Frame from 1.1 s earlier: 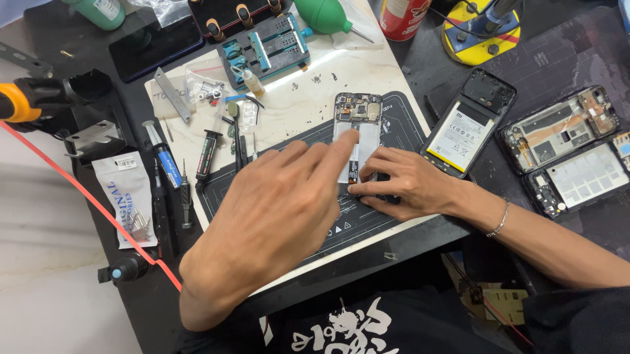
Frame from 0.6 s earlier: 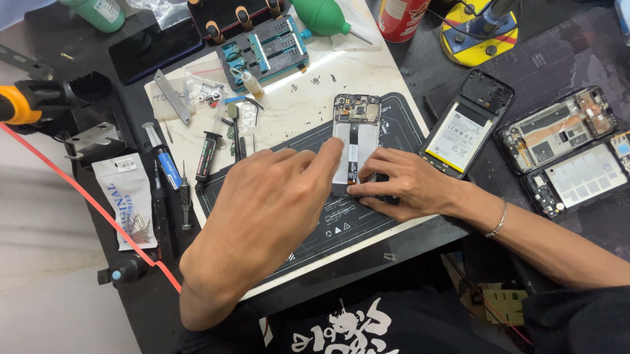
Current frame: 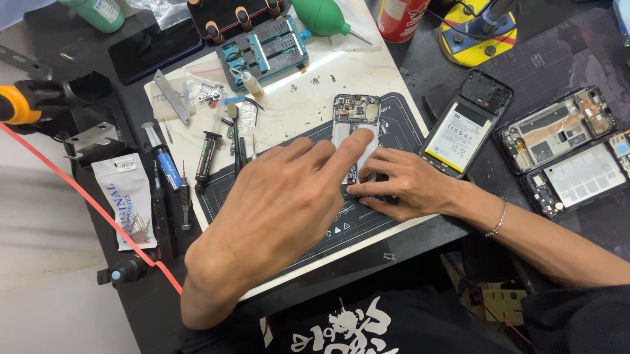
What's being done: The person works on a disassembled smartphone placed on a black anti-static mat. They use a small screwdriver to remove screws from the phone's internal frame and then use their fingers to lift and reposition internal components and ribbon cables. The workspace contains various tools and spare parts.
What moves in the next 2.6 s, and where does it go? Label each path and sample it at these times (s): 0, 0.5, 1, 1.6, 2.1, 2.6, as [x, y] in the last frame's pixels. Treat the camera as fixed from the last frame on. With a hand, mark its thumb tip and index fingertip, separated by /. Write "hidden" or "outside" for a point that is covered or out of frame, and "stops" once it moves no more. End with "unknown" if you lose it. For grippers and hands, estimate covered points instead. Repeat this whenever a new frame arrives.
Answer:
left hand: [335, 195]/[358, 129] [341, 197]/[359, 136] [330, 192]/[351, 134] [330, 185]/[334, 156] [322, 185]/[347, 136] [327, 195]/[352, 139]

